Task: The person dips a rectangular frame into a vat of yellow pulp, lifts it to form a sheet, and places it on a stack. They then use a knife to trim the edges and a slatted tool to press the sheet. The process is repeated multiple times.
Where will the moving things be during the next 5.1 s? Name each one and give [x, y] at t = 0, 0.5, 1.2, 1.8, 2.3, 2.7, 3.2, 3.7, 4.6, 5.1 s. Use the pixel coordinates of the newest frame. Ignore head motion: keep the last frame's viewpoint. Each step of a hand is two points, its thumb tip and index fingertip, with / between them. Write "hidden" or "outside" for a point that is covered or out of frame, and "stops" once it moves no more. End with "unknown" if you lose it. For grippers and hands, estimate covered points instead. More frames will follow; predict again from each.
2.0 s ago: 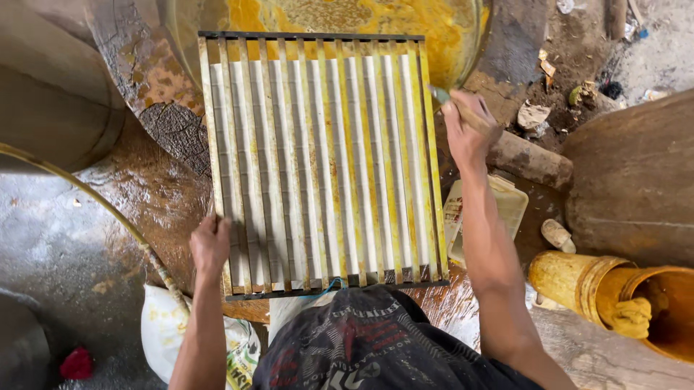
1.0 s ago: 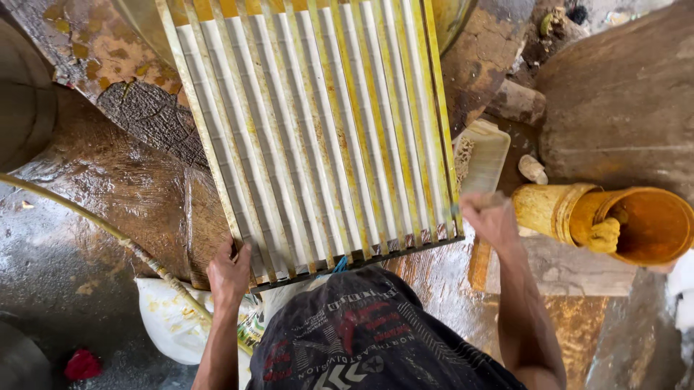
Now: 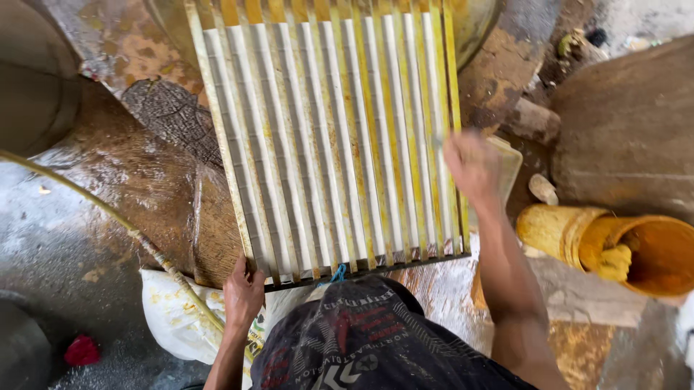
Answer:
slatted cutting guide frame: [336, 128] [336, 133] [342, 132] [342, 131] [347, 134] [342, 133] [348, 132] [350, 129] [349, 125] [347, 122]
wooden-handled knife: [458, 149] [436, 156] [406, 47] [404, 81] [417, 242] [367, 27] [398, 256] [343, 41] [338, 122] [308, 45]
left hand: [259, 271]/[246, 255] [263, 284]/[242, 254] [263, 284]/[243, 248] [266, 281]/[244, 243] [267, 281]/[248, 242] [267, 278]/[246, 239] [271, 275]/[251, 238] [275, 274]/[249, 236] [278, 272]/[253, 234] [277, 271]/[255, 231]
right hand: [450, 146]/[448, 149] [425, 152]/[422, 149] [388, 39]/[383, 36] [398, 81]/[400, 86] [396, 233]/[395, 236] [353, 18]/[354, 24] [387, 249]/[390, 260] [326, 32]/[324, 39] [317, 109]/[327, 120] [283, 38]/[295, 53]

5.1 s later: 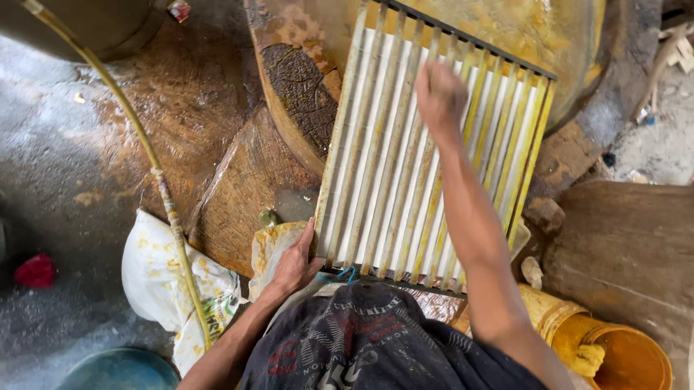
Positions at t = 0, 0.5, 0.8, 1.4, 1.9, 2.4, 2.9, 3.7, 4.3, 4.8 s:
slatted cutting guide frame: [430, 154] [431, 154] [428, 150] [429, 151] [434, 154] [423, 167] [408, 170] [418, 165] [425, 166] [440, 177]
wooden-handled knife: [439, 81] [383, 268] [422, 58] [388, 210] [370, 176] [449, 314] [483, 260] [532, 185] [530, 164] [531, 182]
left hand: [314, 261]/[307, 217] [316, 263]/[311, 217] [318, 260]/[311, 216] [320, 260]/[314, 215] [316, 262]/[314, 220] [401, 60]/[405, 19] [441, 4]/outside [276, 174]/[274, 185] [281, 177]/[268, 178] [289, 240]/[295, 235]
right hand: [423, 68]/[423, 83] [372, 263]/[380, 276] [405, 50]/[404, 49] [371, 197]/[372, 203] [353, 166]/[356, 185] [446, 298]/[434, 299] [400, 274]/[396, 270] [524, 183]/[522, 187] [517, 169]/[515, 165] [519, 182]/[514, 188]

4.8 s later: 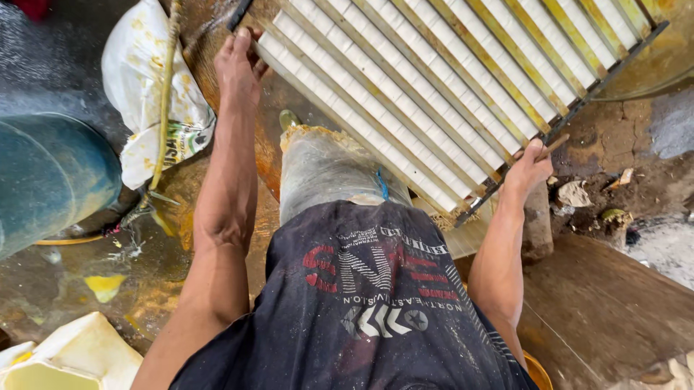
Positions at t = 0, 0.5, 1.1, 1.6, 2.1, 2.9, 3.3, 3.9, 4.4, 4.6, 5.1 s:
slatted cutting guide frame: [455, 65] [445, 57] [437, 39] [437, 39] [434, 37] [439, 39] [426, 38] [432, 41] [435, 30] [434, 45] [440, 31]
wooden-handled knife: [551, 147] [599, 136] [328, 37] [483, 147] [445, 102] [462, 87] [461, 47] [541, 165] outside [531, 120] outside
left hand: [244, 26]/[256, 29] [259, 31]/[271, 38] [273, 172]/[271, 170] [299, 171]/[288, 165] [364, 103]/[324, 81] [357, 106]/[318, 80] [352, 104]/[312, 80] [352, 106]/[313, 83] [346, 105]/[307, 82] [348, 108]/[310, 83] [343, 108]/[304, 86]
right hand: [537, 141]/[528, 147] [612, 120]/[599, 108] [316, 35]/[316, 33] [461, 137]/[461, 143] [418, 97]/[431, 108] [437, 83]/[459, 97] [437, 37]/[443, 51] [525, 162]/[521, 159] outside [511, 112]/[507, 109] outside

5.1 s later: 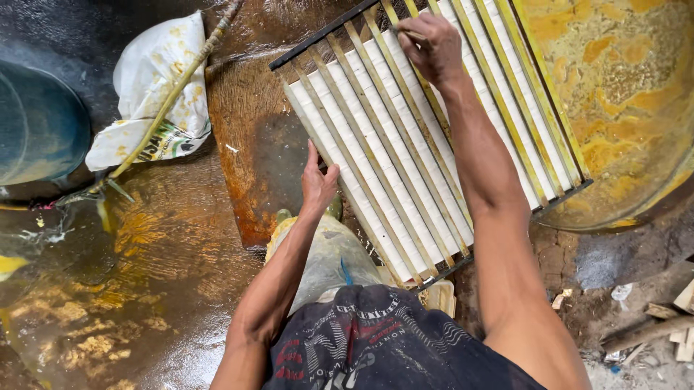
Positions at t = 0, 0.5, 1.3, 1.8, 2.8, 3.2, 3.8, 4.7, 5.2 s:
wooden-handled knife: [412, 36] [525, 211] [539, 212] [470, 71] [533, 140] [555, 79] [570, 167] [553, 79] [598, 184]
left hand: [335, 165]/[308, 135] [334, 167]/[307, 138] [329, 170]/[301, 143] [328, 170]/[300, 144] [331, 169]/[301, 140] [329, 168]/[299, 141] [329, 169]/[299, 142] [327, 168]/[298, 142] [311, 143]/[304, 126]
right hand: [401, 28]/[397, 28] [506, 206]/[503, 206] [519, 209]/[519, 208] [459, 69]/[459, 67] [520, 139]/[521, 133] [539, 74]/[541, 72] [551, 166]/[550, 162] [539, 83]/[539, 75] [582, 181]/[579, 182]

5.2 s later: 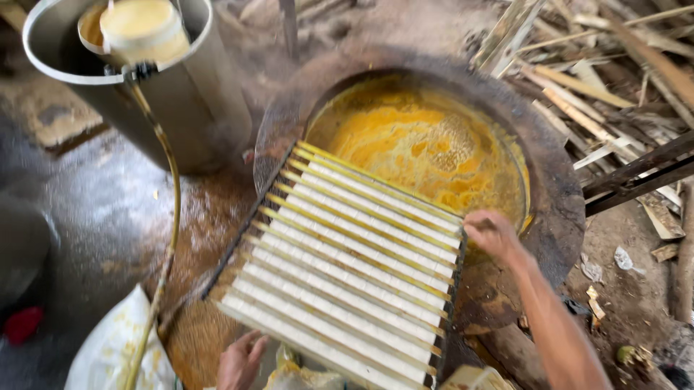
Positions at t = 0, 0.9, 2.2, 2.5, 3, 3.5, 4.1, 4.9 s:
slatted cutting guide frame: [347, 265] [344, 261] [485, 378] [485, 378] hidden hidden hidden hidden
wooden-handled knife: [475, 223] [448, 364] outside [503, 318] [499, 313] stops
white square tofu slab: [352, 271] [352, 271] [352, 271] [352, 271] [352, 271] [366, 264] [372, 239] [406, 173]
yellow wooden board: hidden hidden hidden hidden hidden hidden [351, 297] [400, 198]
left hand: [267, 337]/[256, 326] [235, 235]/[236, 241] [453, 380]/[455, 355] [374, 310]/[375, 289] [227, 296]/[237, 296] [255, 294]/[273, 275] [267, 221]/[282, 221] [345, 144]/[353, 153]
right hand: [467, 227]/[467, 229] [442, 359]/[443, 372] outside [494, 335]/[497, 319] [456, 367]/[452, 359] outside/[441, 385] [480, 366]/[465, 356] [480, 236]/[470, 236]

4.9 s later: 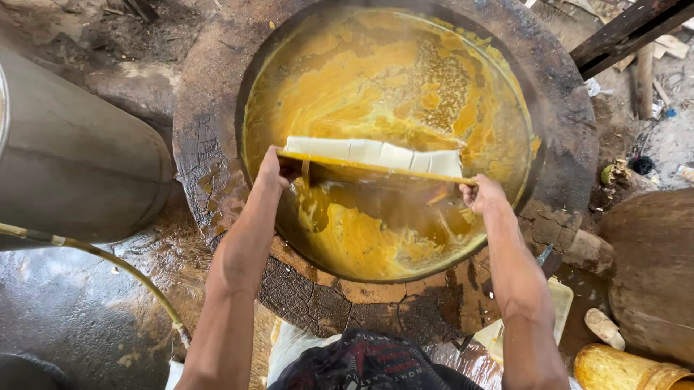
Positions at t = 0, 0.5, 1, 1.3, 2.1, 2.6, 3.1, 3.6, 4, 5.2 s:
white square tofu slab: [374, 156] [413, 189] hidden hidden hidden hidden hidden hidden hidden hidden
yellow wooden board: [375, 175] [374, 162] [230, 250] outside outside outside outside outside outside outside
left hand: [282, 144]/[296, 148] [272, 73]/[287, 89] outside outside outside outside outside outside outside outside
right hand: [476, 174]/[465, 178] [495, 232]/[481, 231] [416, 259]/[408, 255] [339, 273]/[324, 266] outside outside outside outside outside outside

